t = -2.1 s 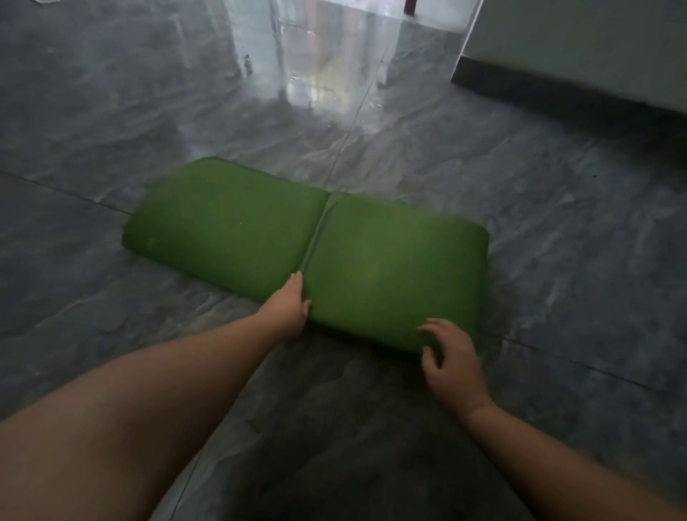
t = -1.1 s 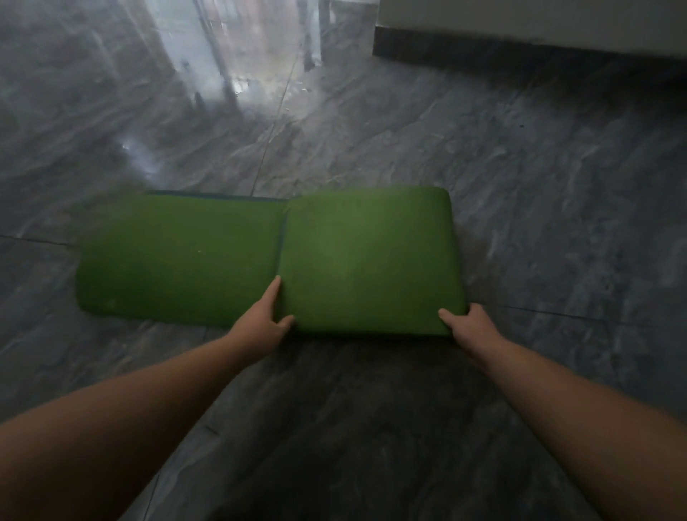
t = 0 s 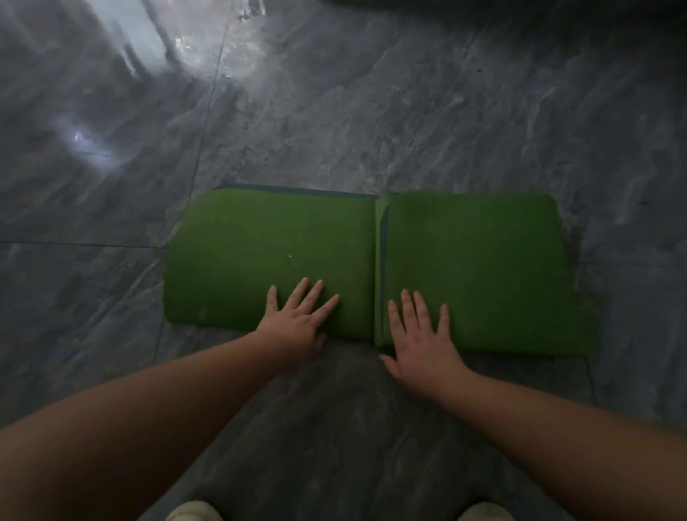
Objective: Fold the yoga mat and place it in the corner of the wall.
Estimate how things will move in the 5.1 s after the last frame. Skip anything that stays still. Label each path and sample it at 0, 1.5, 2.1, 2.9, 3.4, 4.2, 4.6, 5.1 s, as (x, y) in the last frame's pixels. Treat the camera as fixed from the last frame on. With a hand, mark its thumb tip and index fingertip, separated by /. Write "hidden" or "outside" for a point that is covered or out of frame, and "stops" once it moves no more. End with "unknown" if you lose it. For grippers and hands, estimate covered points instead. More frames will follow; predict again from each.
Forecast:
green yoga mat: (376, 269) (383, 153) (364, 159) (367, 194) (371, 207) (369, 208) (375, 136) (347, 257)
left hand: (326, 331)/(335, 292) (387, 231)/(375, 152) (362, 227)/(340, 193) (249, 183)/(250, 84) (249, 186)/(245, 82) (271, 155)/(222, 63) (257, 132)/(217, 62) (263, 360)/(286, 307)
right hand: (379, 352)/(395, 301) (425, 208)/(450, 147) (428, 240)/(458, 174) (502, 219)/(511, 131) (515, 207)/(511, 132) (493, 186)/(497, 113) (497, 150)/(530, 86) (439, 337)/(423, 315)

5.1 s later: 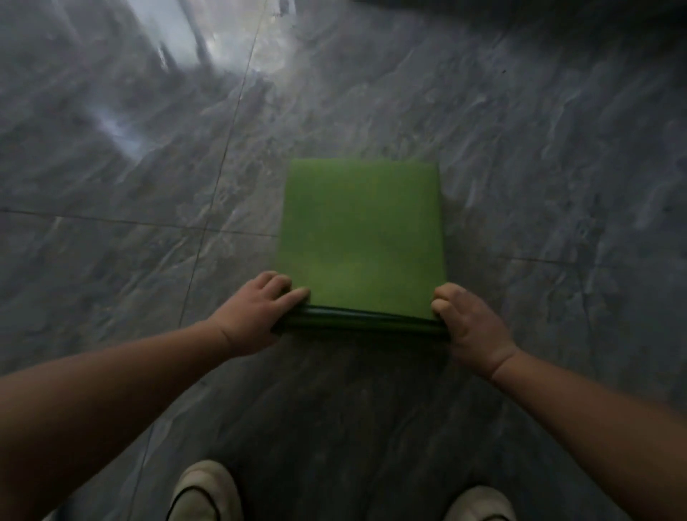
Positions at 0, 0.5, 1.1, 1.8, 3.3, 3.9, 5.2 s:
green yoga mat: (363, 243) (363, 263) (362, 265) (362, 268) (360, 273) (361, 268) hidden
left hand: (278, 335)/(303, 287) (331, 332)/(319, 319) (353, 320)/(355, 278) (343, 263)/(335, 214) (313, 259)/(279, 230) (311, 246)/(281, 222) unknown
right hand: (447, 325)/(432, 302) (401, 326)/(403, 304) (382, 299)/(397, 258) (388, 265)/(404, 224) (407, 273)/(438, 244) (413, 269)/(441, 238) unknown

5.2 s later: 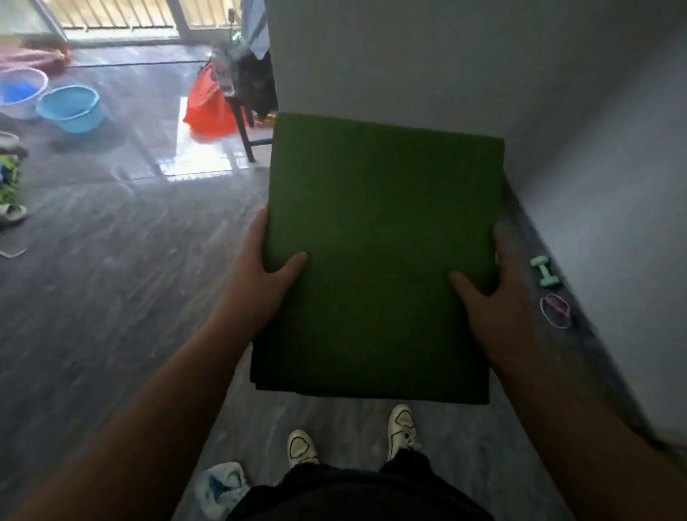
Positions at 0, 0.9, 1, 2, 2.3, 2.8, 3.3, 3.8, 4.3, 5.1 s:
green yoga mat: (379, 260) outside outside outside outside (600, 386) (566, 382) (563, 383) (553, 385) (554, 385)
left hand: (301, 253)/(267, 202) outside outside outside outside (610, 355)/(619, 335) (570, 357)/(576, 339) (569, 357)/(574, 340) (564, 358)/(567, 342) (544, 380)/(558, 377)
right hand: (451, 271)/(493, 226) outside outside outside outside (643, 410)/(670, 421) (595, 403)/(618, 412) (591, 401)/(613, 412) (584, 403)/(603, 413) (555, 398)/(569, 398)

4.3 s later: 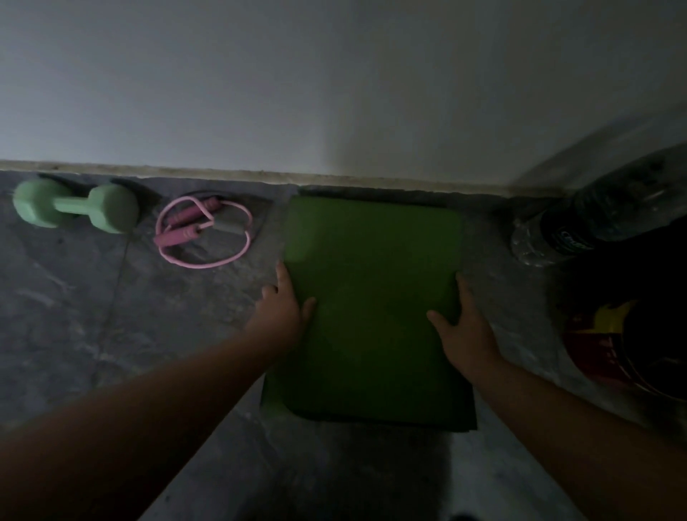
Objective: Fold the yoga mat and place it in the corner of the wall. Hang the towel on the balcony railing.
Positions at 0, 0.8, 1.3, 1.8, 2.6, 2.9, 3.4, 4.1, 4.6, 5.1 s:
left hand: (314, 298)/(277, 260) (352, 394)/(355, 336) (350, 360)/(346, 317) (344, 291)/(336, 228) (269, 382)/(265, 305) unknown
right hand: (429, 311)/(459, 275) (401, 384)/(410, 336) (407, 361)/(415, 320) (390, 284)/(411, 230) (436, 381)/(441, 298) unknown

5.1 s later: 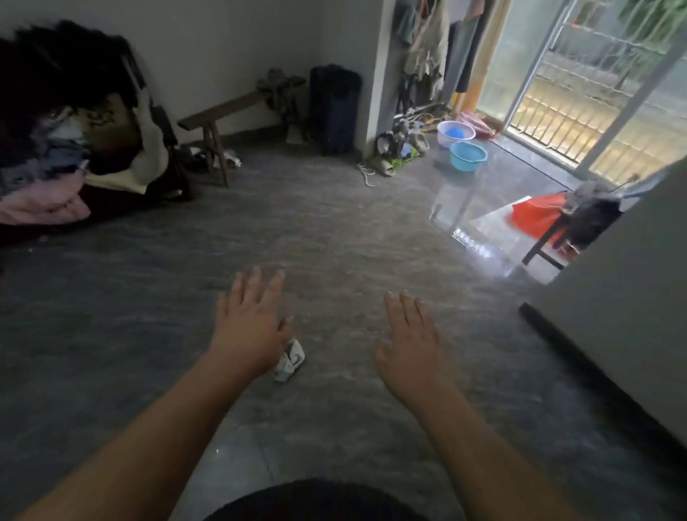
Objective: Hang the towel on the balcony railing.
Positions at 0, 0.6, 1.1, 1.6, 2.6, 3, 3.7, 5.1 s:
white cartoon-print towel: (290, 360) (290, 360) (290, 360) (290, 360) (282, 346) (279, 328) (250, 183) outside
left hand: (289, 312)/(276, 266) (261, 231)/(240, 205) (254, 287)/(238, 270) (270, 347)/(261, 337) (273, 346)/(267, 347) (263, 326)/(261, 331) (211, 173)/(208, 180) outside
right hand: (382, 336)/(392, 291) (322, 224)/(320, 194) (291, 271)/(284, 251) (293, 336)/(286, 325) (291, 320)/(286, 320) (289, 314)/(290, 310) (273, 149)/(270, 151) outside

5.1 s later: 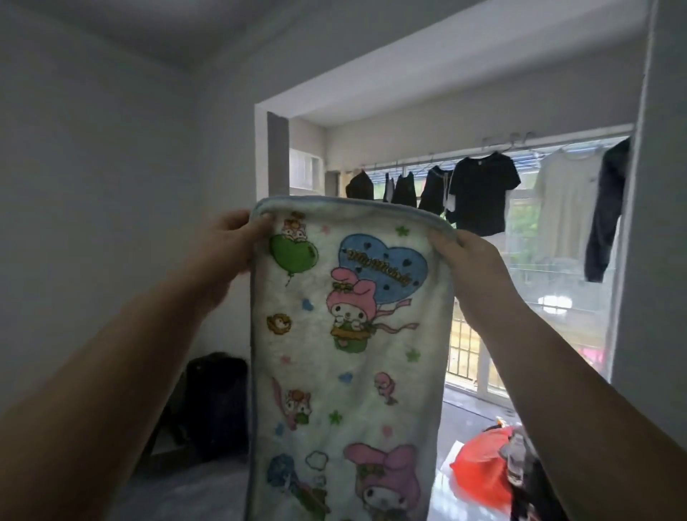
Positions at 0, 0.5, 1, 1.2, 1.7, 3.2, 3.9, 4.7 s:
white cartoon-print towel: (346, 371) (403, 313) (368, 287) (369, 284) (400, 276) (426, 261) (433, 260) (453, 254)
left hand: (276, 214)/(286, 224) (355, 226)/(360, 232) (343, 226)/(347, 230) (351, 232)/(354, 235) (378, 238)/(379, 241) (415, 240)/(417, 241) (428, 243)/(428, 245) (445, 242)/(446, 245)
right hand: (429, 230)/(424, 248) (456, 229)/(451, 237) (408, 230)/(407, 239) (405, 236)/(404, 244) (421, 237)/(421, 244) (441, 241)/(440, 244) (448, 247)/(447, 250) (464, 242)/(464, 246)

